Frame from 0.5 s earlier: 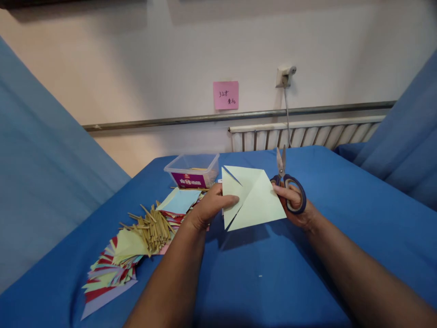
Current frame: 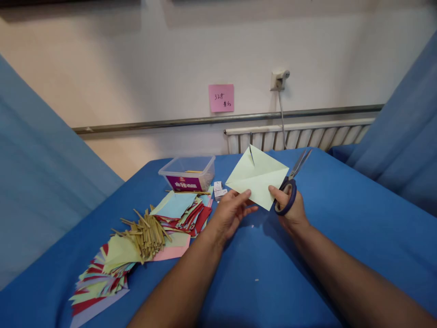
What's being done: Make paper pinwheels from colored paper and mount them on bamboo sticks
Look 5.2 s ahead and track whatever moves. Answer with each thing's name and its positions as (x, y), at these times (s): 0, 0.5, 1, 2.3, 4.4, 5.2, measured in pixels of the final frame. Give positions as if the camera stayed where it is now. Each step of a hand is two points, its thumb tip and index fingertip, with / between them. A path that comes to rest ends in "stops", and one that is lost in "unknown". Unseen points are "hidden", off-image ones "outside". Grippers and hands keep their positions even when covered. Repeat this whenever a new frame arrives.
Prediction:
light green paper square: (257, 175) (237, 171) (207, 167) (203, 168) (208, 167) (202, 167)
scissors with dark blue handles: (278, 184) (276, 185) (250, 212) (249, 213) (253, 210) (249, 216)
left hand: (249, 189)/(252, 187) (239, 185)/(239, 186) (214, 176)/(214, 178) (214, 174)/(213, 171) (200, 175)/(198, 172) (196, 173)/(199, 172)

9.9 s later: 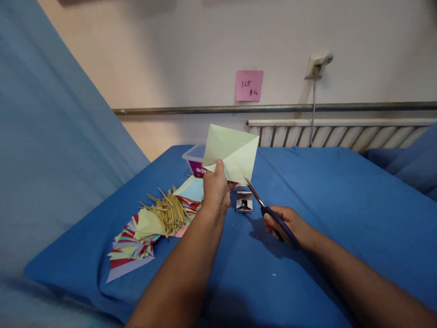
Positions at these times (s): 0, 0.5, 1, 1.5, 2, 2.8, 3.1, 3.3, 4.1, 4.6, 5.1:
left hand: (222, 160)/(225, 159) (223, 161)/(226, 159) (229, 161)/(227, 158) (230, 161)/(227, 158) (231, 161)/(228, 157) (233, 162)/(229, 158) (235, 163)/(230, 158) stops

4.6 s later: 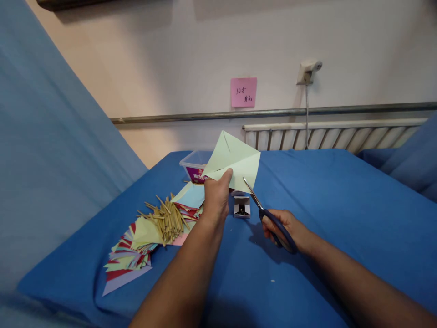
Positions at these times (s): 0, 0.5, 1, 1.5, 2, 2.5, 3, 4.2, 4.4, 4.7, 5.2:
light green paper square: (232, 162) (233, 160) (237, 160) (237, 161) (238, 161) (239, 162) (240, 161) stops

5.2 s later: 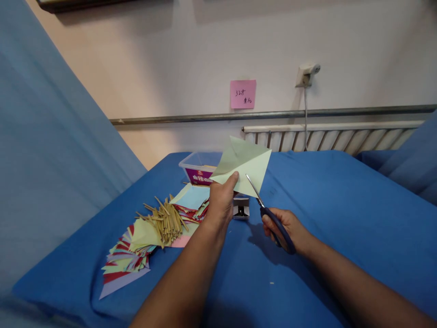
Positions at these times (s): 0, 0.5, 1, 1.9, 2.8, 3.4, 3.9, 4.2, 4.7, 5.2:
light green paper square: (242, 165) (242, 165) (242, 165) (262, 196) (273, 177) (226, 152) (228, 159) stops
scissors with dark blue handles: (266, 211) (266, 212) (266, 212) (299, 184) (280, 201) (268, 211) (264, 213) stops
left hand: (241, 172)/(234, 166) (241, 172)/(235, 166) (240, 173)/(233, 166) (253, 196)/(256, 191) (270, 189)/(269, 188) (229, 167)/(227, 164) (230, 170)/(230, 169) stops
right hand: (259, 217)/(265, 229) (259, 218)/(266, 229) (258, 218)/(266, 230) (282, 195)/(285, 193) unknown

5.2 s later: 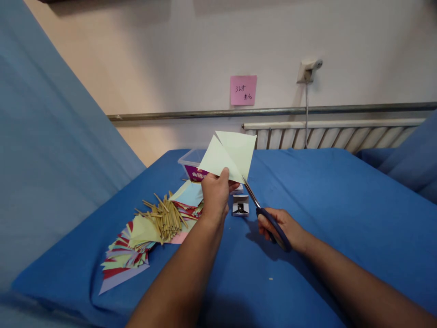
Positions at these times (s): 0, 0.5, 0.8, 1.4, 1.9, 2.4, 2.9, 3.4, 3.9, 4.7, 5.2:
left hand: (230, 168)/(231, 167) (230, 169)/(230, 166) (229, 169)/(230, 166) (229, 169)/(230, 166) (231, 168)/(231, 167) (232, 169)/(232, 167) (232, 169)/(232, 167) (234, 169)/(234, 169) (233, 169)/(234, 169) (236, 171)/(237, 171) (236, 172)/(238, 172)

